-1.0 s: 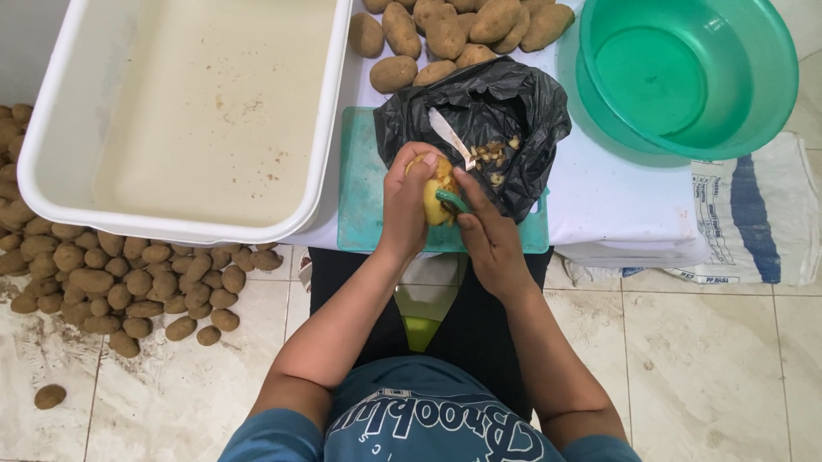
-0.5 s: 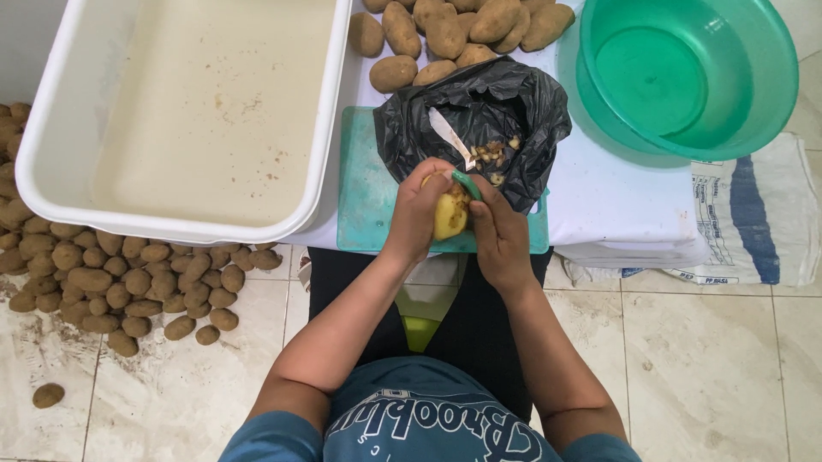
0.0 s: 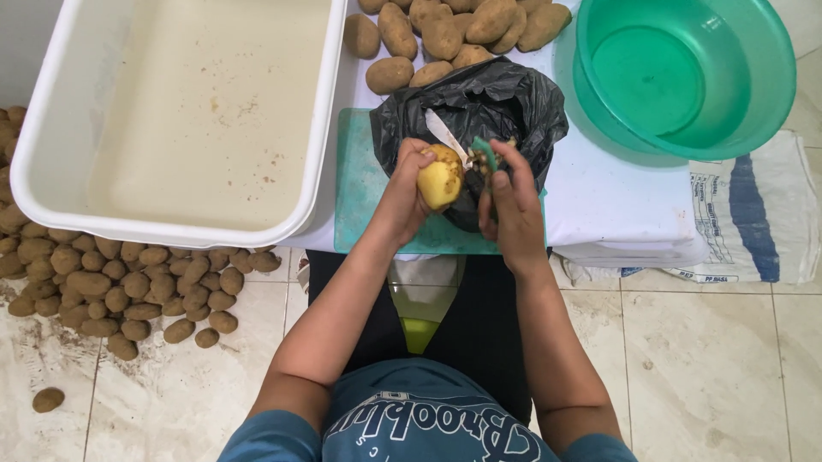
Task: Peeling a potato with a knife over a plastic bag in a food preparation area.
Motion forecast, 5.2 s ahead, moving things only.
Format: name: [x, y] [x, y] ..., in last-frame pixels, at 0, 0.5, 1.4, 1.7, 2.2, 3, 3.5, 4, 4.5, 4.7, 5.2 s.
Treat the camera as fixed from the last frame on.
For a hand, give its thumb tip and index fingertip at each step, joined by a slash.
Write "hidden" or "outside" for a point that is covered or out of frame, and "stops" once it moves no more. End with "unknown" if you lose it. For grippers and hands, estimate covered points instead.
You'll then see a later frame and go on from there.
partly peeled yellow potato: [439, 177] [429, 162] [437, 145] [437, 146] [444, 155] [449, 154] [443, 158] [443, 160] [439, 167] [460, 181] [448, 164]
green vegetable peeler: [485, 159] [503, 128] [481, 142] [492, 146] [476, 145] [461, 168] [452, 175] [454, 182] [454, 176] [479, 160] [460, 182]
left hand: [432, 147]/[431, 152] [426, 141]/[431, 136] [426, 127]/[431, 125] [428, 127]/[432, 123] [439, 126]/[445, 129] [434, 124]/[447, 131] [420, 126]/[441, 132] [422, 126]/[445, 133] [422, 134]/[444, 138] [445, 147]/[466, 150] [424, 135]/[447, 142]
right hand: [503, 176]/[491, 143] [508, 137]/[489, 144] [489, 155]/[495, 149] [474, 170]/[501, 149] [494, 164]/[491, 153] [472, 178]/[470, 144] [464, 183]/[456, 149] [468, 196]/[468, 155] [464, 194]/[455, 164] [489, 180]/[482, 150] [475, 199]/[466, 157]

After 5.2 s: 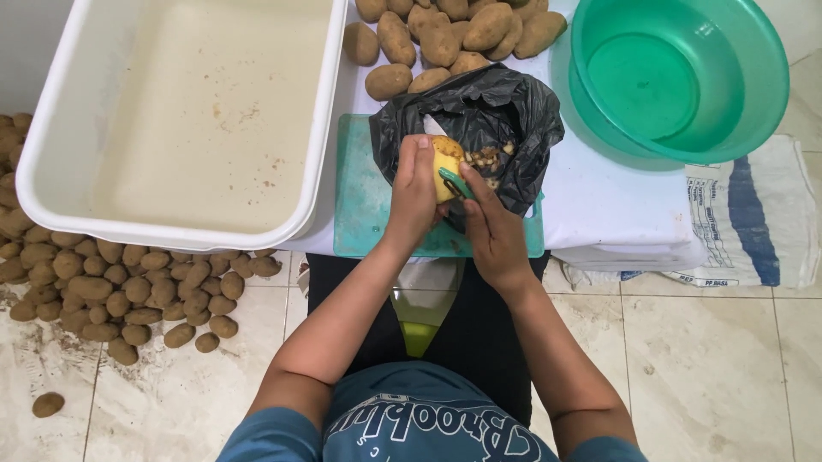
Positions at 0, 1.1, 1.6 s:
right hand: [472, 202]/[463, 161] [487, 198]/[484, 157] [462, 202]/[452, 164]

